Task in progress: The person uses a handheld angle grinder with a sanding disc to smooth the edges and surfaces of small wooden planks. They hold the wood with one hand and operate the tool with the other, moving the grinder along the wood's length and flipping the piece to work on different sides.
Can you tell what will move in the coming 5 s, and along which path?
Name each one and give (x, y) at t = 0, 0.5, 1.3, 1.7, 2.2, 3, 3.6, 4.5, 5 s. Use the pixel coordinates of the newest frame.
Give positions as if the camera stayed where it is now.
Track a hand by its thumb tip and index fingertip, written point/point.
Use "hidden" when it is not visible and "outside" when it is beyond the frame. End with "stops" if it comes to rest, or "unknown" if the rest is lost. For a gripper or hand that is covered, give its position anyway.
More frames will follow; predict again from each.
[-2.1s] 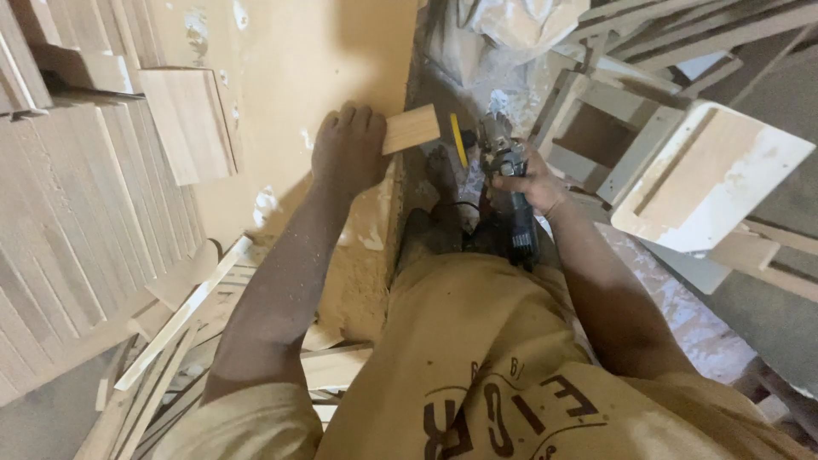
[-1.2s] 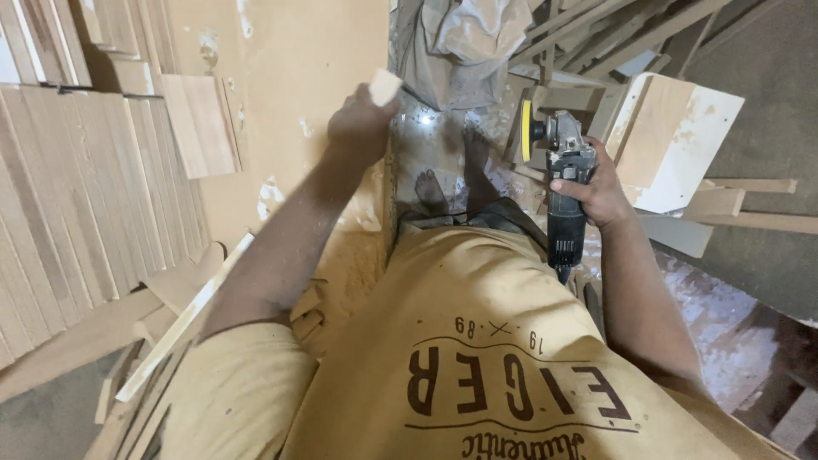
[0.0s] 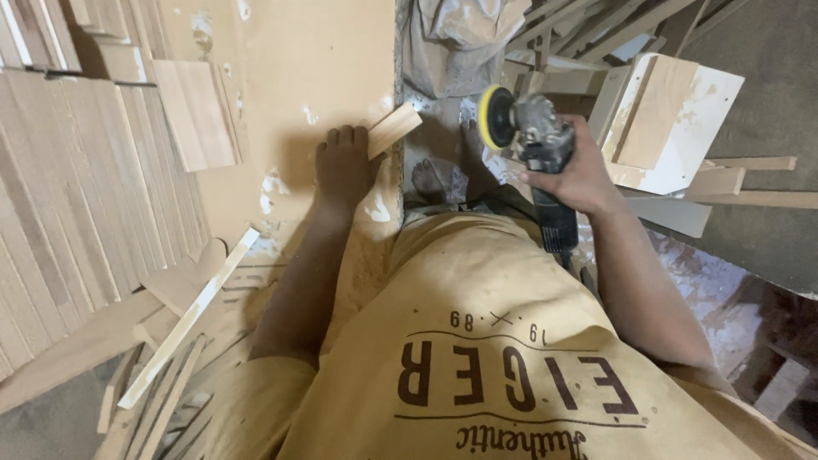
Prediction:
angle grinder with yellow sanding disc: (543, 160) (438, 147) (483, 144) (530, 149) (543, 152) (551, 153) (548, 165) (484, 144) (483, 143)
small pale wooden plank: (376, 142) (371, 146) (379, 144) (380, 140) (363, 144) (363, 146) (368, 142) (383, 119) (382, 119)
small pale wooden plank: (371, 134) (366, 139) (375, 137) (376, 133) (358, 138) (359, 139) (363, 134) (383, 115) (382, 115)
left hand: (384, 157)/(361, 138) (384, 155)/(359, 145) (382, 162)/(360, 147) (389, 155)/(364, 131) (410, 128)/(410, 112) (411, 130)/(413, 103) (381, 163)/(359, 130) (387, 134)/(369, 108) (387, 131)/(370, 112)
right hand: (516, 178)/(549, 122) (445, 185)/(450, 122) (470, 179)/(498, 120) (506, 177)/(543, 123) (518, 175)/(558, 132) (524, 173)/(565, 132) (526, 169)/(555, 125) (468, 153)/(472, 113) (464, 154)/(468, 115)

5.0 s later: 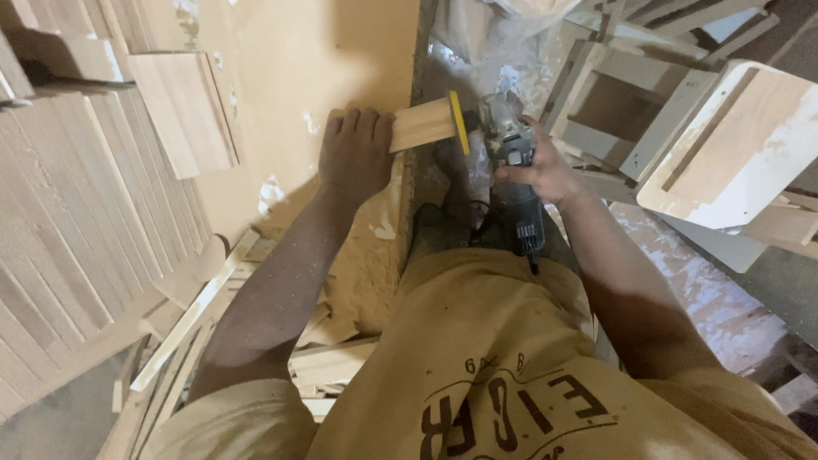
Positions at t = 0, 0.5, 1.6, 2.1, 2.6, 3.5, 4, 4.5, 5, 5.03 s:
angle grinder with yellow sanding disc: (514, 166) (516, 172) (517, 168) (514, 167) (553, 171) (605, 215) (610, 227) (610, 234) (555, 245) (549, 245)
small pale wooden plank: (400, 130) (397, 133) (400, 133) (399, 132) (402, 129) (386, 152) (405, 169) (408, 168) (415, 205) (414, 207)
small pale wooden plank: (400, 126) (397, 128) (399, 127) (397, 126) (394, 152) (354, 203) (356, 199) (334, 180) stops
left hand: (404, 145)/(387, 122) (401, 146)/(386, 125) (393, 157)/(387, 128) (403, 141)/(387, 126) (401, 145)/(388, 124) (392, 173)/(388, 149) (414, 193)/(405, 172) (417, 187)/(392, 159) (414, 206)/(408, 187) (414, 208)/(408, 188)
right hand: (490, 176)/(502, 129) (493, 185)/(502, 137) (494, 187)/(503, 133) (485, 174)/(506, 123) (524, 178)/(552, 124) (577, 231)/(623, 177) (575, 240)/(621, 190) (576, 249)/(628, 195) (525, 277)/(566, 204) (520, 281)/(558, 206)

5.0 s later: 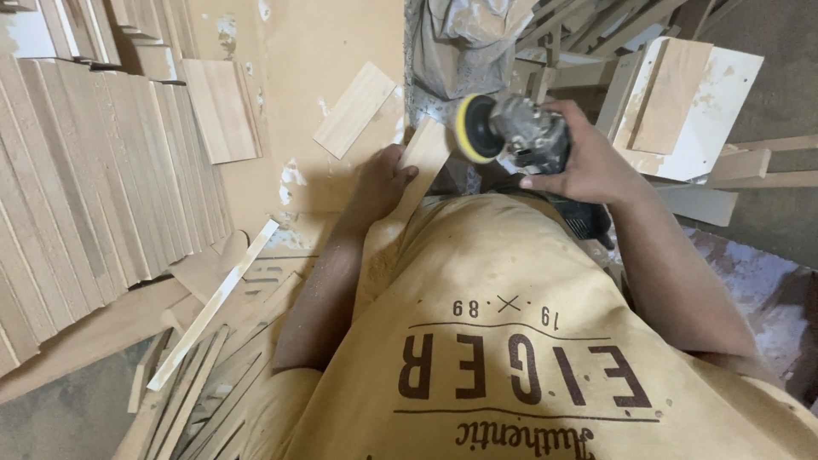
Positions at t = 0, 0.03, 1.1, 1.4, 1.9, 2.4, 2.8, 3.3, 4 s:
angle grinder with yellow sanding disc: (539, 147) (534, 146) (514, 111) (499, 153) (531, 116) (512, 143) (562, 141) (548, 140) (503, 141)
small pale wooden plank: (417, 166) (417, 166) (412, 127) (351, 94) (357, 96) (331, 81) (379, 151) (374, 166) (374, 157)
left hand: (416, 163)/(408, 154) (416, 163)/(409, 153) (410, 137)/(405, 120) (353, 107)/(342, 100) (353, 113)/(337, 105) (323, 95)/(320, 89) (370, 159)/(368, 145) (379, 180)/(331, 151) (367, 163)/(358, 151)
right hand: (521, 184)/(540, 111) (518, 185)/(534, 111) (490, 155)/(517, 61) (493, 196)/(498, 113) (509, 161)/(541, 77) (495, 186)/(511, 109) (539, 178)/(570, 106) (527, 179)/(553, 106) (502, 184)/(504, 106)

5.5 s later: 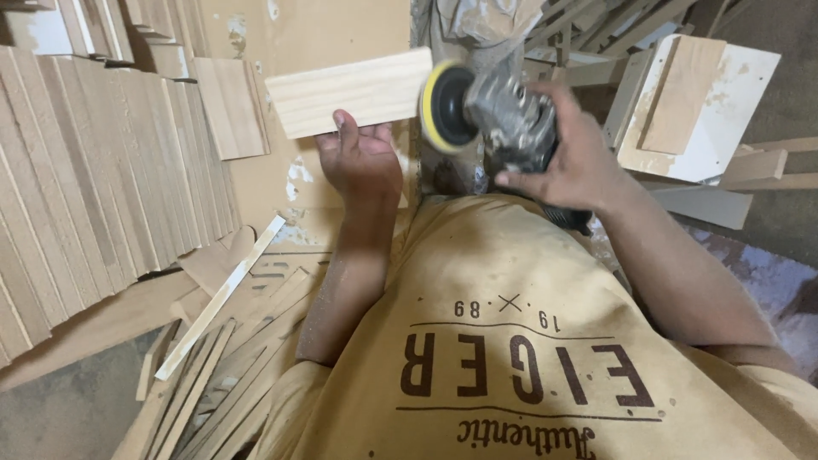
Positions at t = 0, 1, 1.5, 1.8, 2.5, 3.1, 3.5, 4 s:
angle grinder with yellow sanding disc: (518, 130) (576, 154) (568, 146) (531, 137) (537, 119) (506, 135) (539, 139) (509, 131)
small pale wooden plank: (351, 93) (319, 45) stops
small pale wooden plank: hidden (371, 115) (393, 132) (411, 149) (409, 122) (379, 86) (334, 73) (340, 61)
left hand: (342, 114)/(319, 100) (384, 139)/(353, 99) (405, 159)/(374, 121) (410, 151)/(404, 138) (397, 122)/(402, 113) (378, 98)/(381, 96) (327, 81)/(333, 81) (322, 84)/(330, 72)
right hand: (499, 183)/(522, 89) (552, 188)/(586, 127) (545, 180)/(577, 117) (517, 178)/(536, 110) (531, 163)/(547, 88) (499, 186)/(505, 102) (529, 188)/(544, 108) (497, 185)/(515, 100)

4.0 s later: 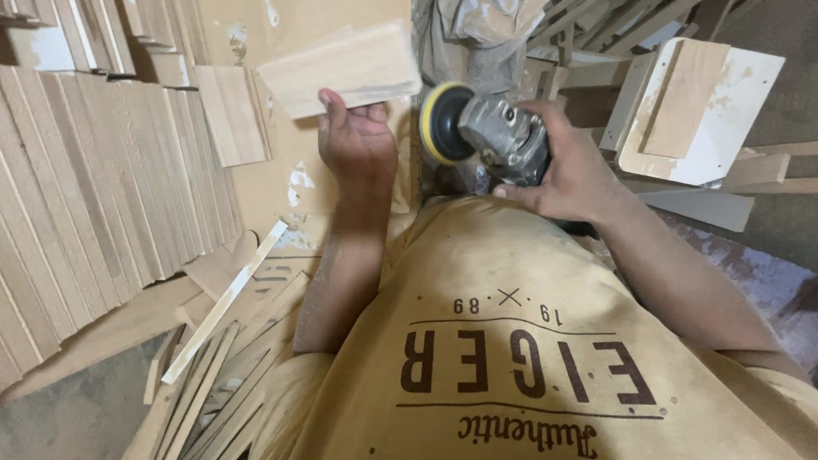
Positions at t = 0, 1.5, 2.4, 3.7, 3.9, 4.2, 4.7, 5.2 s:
angle grinder with yellow sanding disc: (509, 143) (488, 136) (500, 123) (530, 152) (561, 145) (582, 106) (597, 32) (518, 72)
small pale wooden plank: (340, 72) (407, 160) (409, 122) (320, 98) (339, 114) (321, 76) (376, 125) (395, 112)
left hand: (322, 97)/(330, 82) (401, 165)/(396, 138) (404, 137)/(387, 120) (318, 122)/(315, 122) (333, 129)/(339, 133) (312, 88)/(322, 98) (378, 133)/(383, 149) (395, 159)/(357, 141)
right hand: (497, 196)/(515, 112) (486, 188)/(493, 103) (492, 181)/(509, 92) (511, 196)/(534, 124) (541, 186)/(569, 116) (565, 148)/(588, 78) (590, 73)/outside (520, 111)/(517, 41)

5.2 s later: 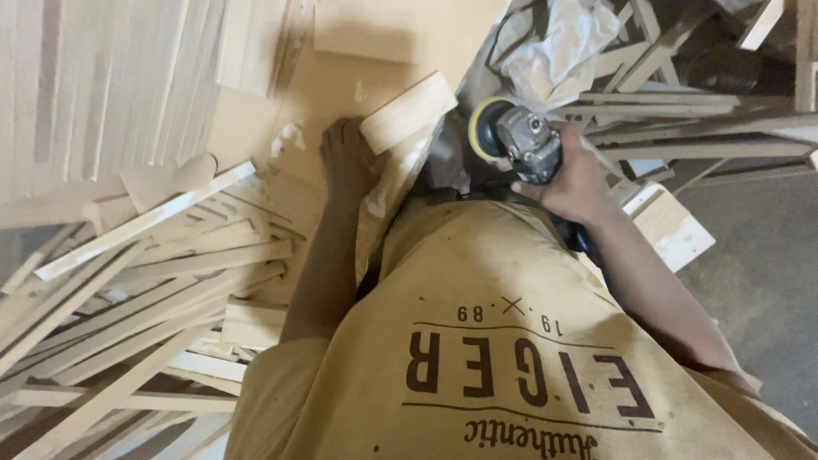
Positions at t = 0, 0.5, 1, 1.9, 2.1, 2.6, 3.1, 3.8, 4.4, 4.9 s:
angle grinder with yellow sanding disc: (533, 151) (425, 161) (433, 151) (434, 149) (467, 166) (513, 198) (512, 199) (407, 175) (413, 156) (420, 176)
small pale wooden plank: (408, 112) (398, 140) (393, 143) (391, 143) (394, 139) (407, 133) (381, 136) (401, 142) stops
left hand: (386, 155)/(358, 119) (374, 176)/(354, 140) (373, 179)/(353, 141) (374, 175)/(351, 140) (373, 174)/(349, 139) (415, 153)/(394, 99) (370, 165)/(378, 177) (358, 153)/(362, 151) (347, 152)/(358, 156) (355, 151)/(357, 148)
right hand: (517, 185)/(546, 124) (420, 197)/(440, 144) (428, 191)/(453, 143) (432, 190)/(452, 138) (456, 195)/(484, 151) (491, 223)/(531, 188) (489, 219)/(531, 185) (406, 209)/(425, 165) (413, 194)/(431, 144) (427, 208)/(442, 158)

